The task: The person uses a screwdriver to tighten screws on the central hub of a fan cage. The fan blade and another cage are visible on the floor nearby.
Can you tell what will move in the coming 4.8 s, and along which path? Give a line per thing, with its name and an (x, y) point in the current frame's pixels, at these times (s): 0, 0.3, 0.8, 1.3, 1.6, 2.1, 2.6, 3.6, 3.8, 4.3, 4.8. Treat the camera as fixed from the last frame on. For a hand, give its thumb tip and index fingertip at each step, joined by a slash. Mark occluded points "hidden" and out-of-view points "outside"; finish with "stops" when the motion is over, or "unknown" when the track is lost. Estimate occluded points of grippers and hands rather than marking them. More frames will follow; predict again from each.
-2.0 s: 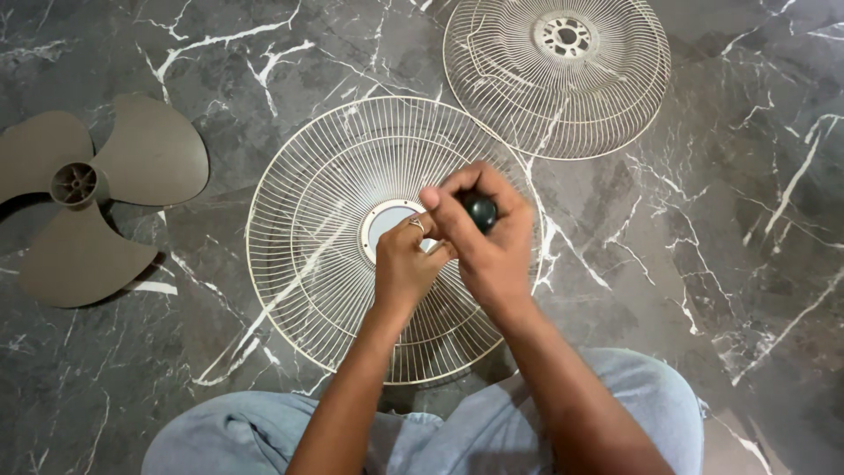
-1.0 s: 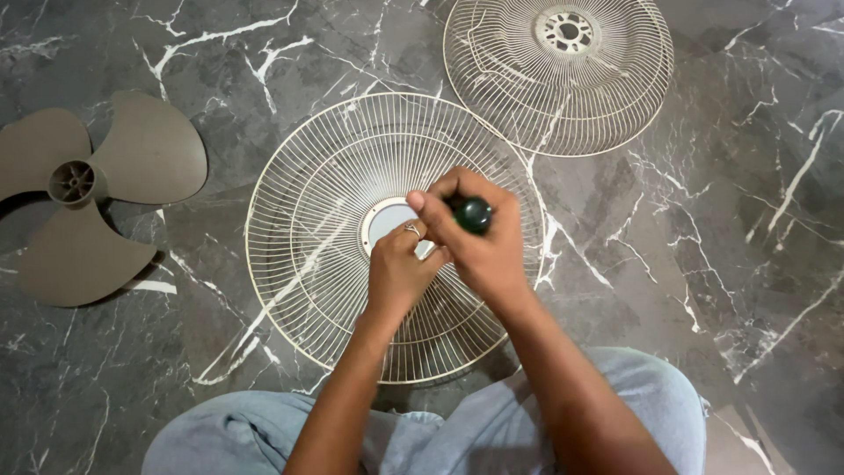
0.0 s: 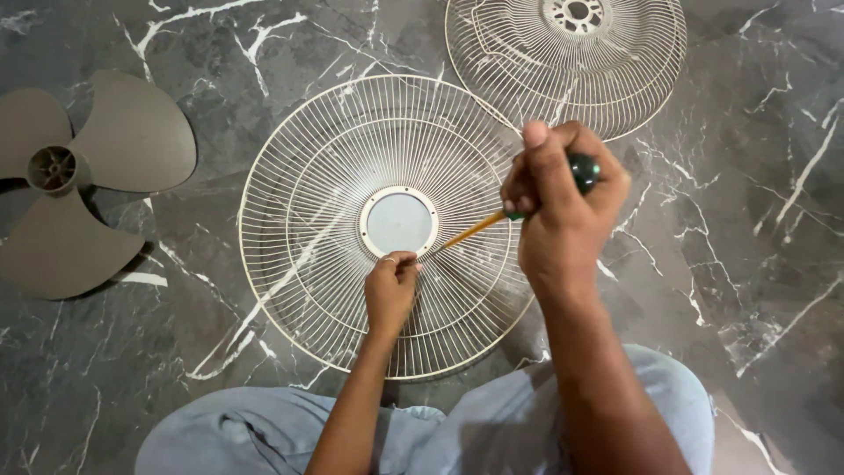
green-handled screwdriver: (525, 207) (543, 206) (535, 213) (511, 225) (504, 235) (521, 229) (475, 228) (482, 200) (488, 195) (506, 196) (500, 203)
left hand: (418, 265)/(412, 256) (429, 266)/(424, 240) (423, 264)/(428, 254) (223, 258)/(216, 262) (227, 268)/(221, 267) (183, 264)/(187, 266) (275, 254)/(268, 244) (285, 263)/(252, 237) (287, 260)/(261, 236) (296, 272)/(297, 265) (295, 272)/(296, 261)
right hand: (538, 130)/(534, 170) (593, 116)/(586, 179) (599, 122)/(580, 181) (573, 161)/(567, 215) (556, 188)/(545, 238) (565, 193)/(569, 235) (527, 188)/(527, 218) (448, 187)/(464, 189) (451, 181)/(464, 188) (472, 175)/(481, 181) (464, 183)/(473, 189)

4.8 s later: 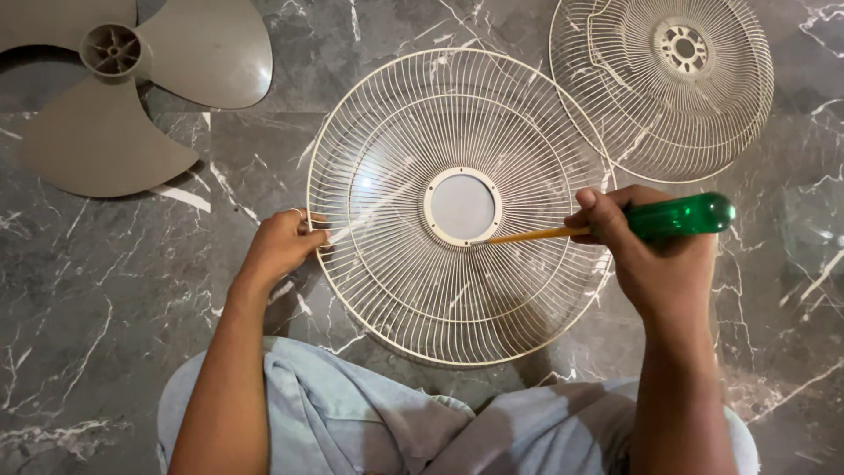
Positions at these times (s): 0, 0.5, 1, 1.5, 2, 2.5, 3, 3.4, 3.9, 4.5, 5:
green-handled screwdriver: (617, 226) (602, 224) (599, 227) (596, 227) (595, 225) (593, 225) (593, 224) (583, 232) (569, 221) hidden hidden
left hand: (324, 236)/(324, 223) (325, 237)/(324, 223) (328, 239)/(325, 224) (327, 240)/(326, 225) (327, 239)/(324, 224) (326, 239)/(323, 224) (325, 240)/(322, 224) (322, 238)/(319, 221) (349, 199)/(329, 169) (616, 227)/(647, 215) (695, 228)/(647, 166)
right hand: (587, 197)/(586, 204) (571, 198)/(573, 207) (568, 200)/(570, 209) (564, 202)/(568, 209) (563, 201)/(566, 208) (561, 200)/(564, 208) (561, 200)/(563, 209) (543, 224)/(545, 219) (535, 189)/(542, 207) (544, 260)/(532, 230) (545, 243)/(555, 208)

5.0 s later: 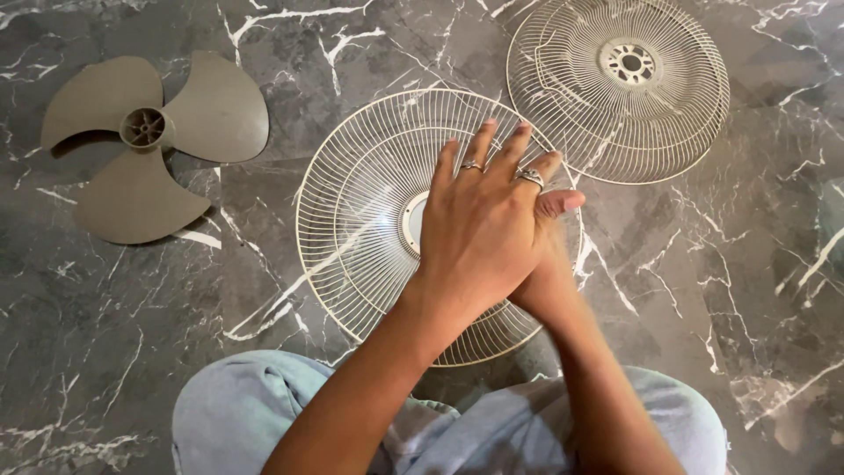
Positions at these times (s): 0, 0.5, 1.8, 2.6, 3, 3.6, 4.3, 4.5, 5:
left hand: (580, 198)/(551, 156) (606, 216)/(543, 156) (600, 227)/(549, 162) (570, 202)/(534, 155) (596, 231)/(536, 152) (597, 218)/(526, 168) (551, 228)/(523, 159) (473, 209)/(476, 187) (475, 254)/(473, 236)
right hand: (492, 236)/(497, 205) (494, 224)/(494, 209) (495, 244)/(489, 223) (508, 238)/(501, 218) (499, 221)/(512, 184) (513, 211)/(501, 207) (486, 214)/(504, 203) (468, 217)/(492, 215) (460, 214)/(480, 217)

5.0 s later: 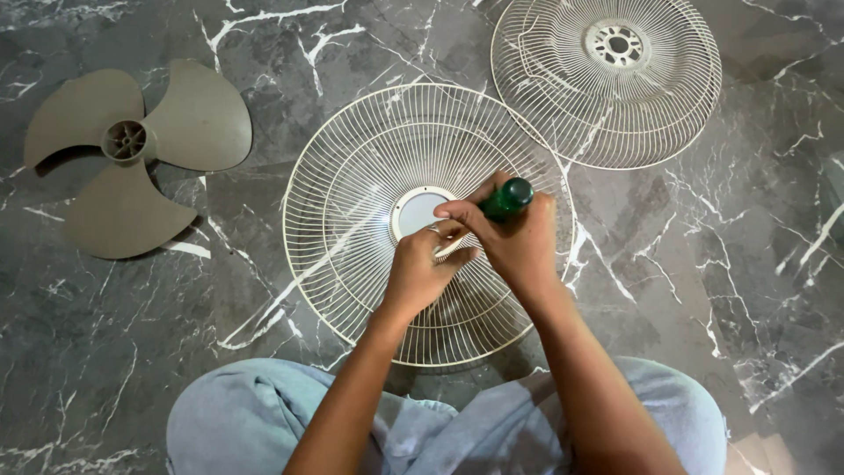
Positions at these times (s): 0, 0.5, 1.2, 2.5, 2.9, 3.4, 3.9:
green-handled screwdriver: (496, 205) (490, 204) (479, 204) (491, 218) (590, 180) (577, 189) (528, 202)
left hand: (466, 247)/(463, 228) (452, 261)/(456, 253) (439, 257)/(433, 253) (436, 262)/(432, 253) (439, 254)/(436, 258) (439, 253)/(438, 250) (409, 307)/(401, 280)
right hand: (444, 208)/(465, 210) (498, 248)/(492, 290) (531, 176)/(485, 189) (451, 212)/(489, 207) (630, 122)/(626, 152) (597, 130)/(603, 156) (532, 153)/(546, 169)

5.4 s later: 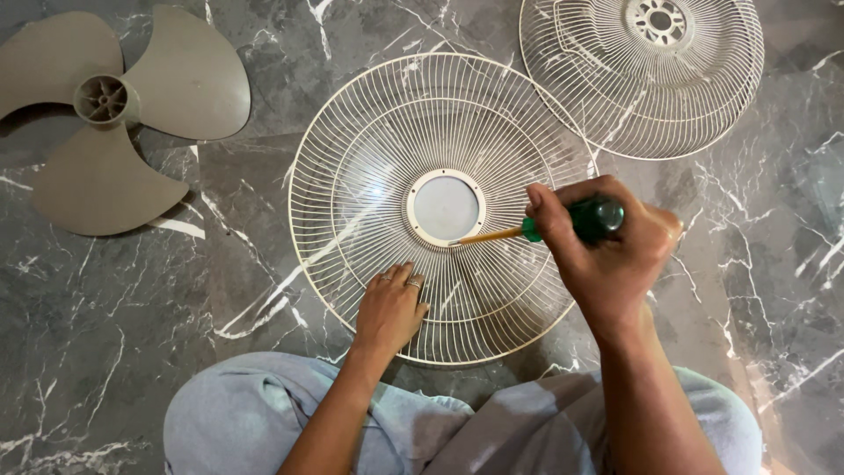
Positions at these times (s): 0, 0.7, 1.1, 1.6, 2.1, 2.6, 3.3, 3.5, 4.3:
right hand: (534, 187)/(554, 193) (533, 187)/(553, 195) (529, 190)/(552, 197) (535, 190)/(553, 197) (528, 193)/(548, 200) (516, 204)/(537, 210) (511, 211)/(534, 216) (509, 208)/(532, 215) (522, 184)/(552, 212)

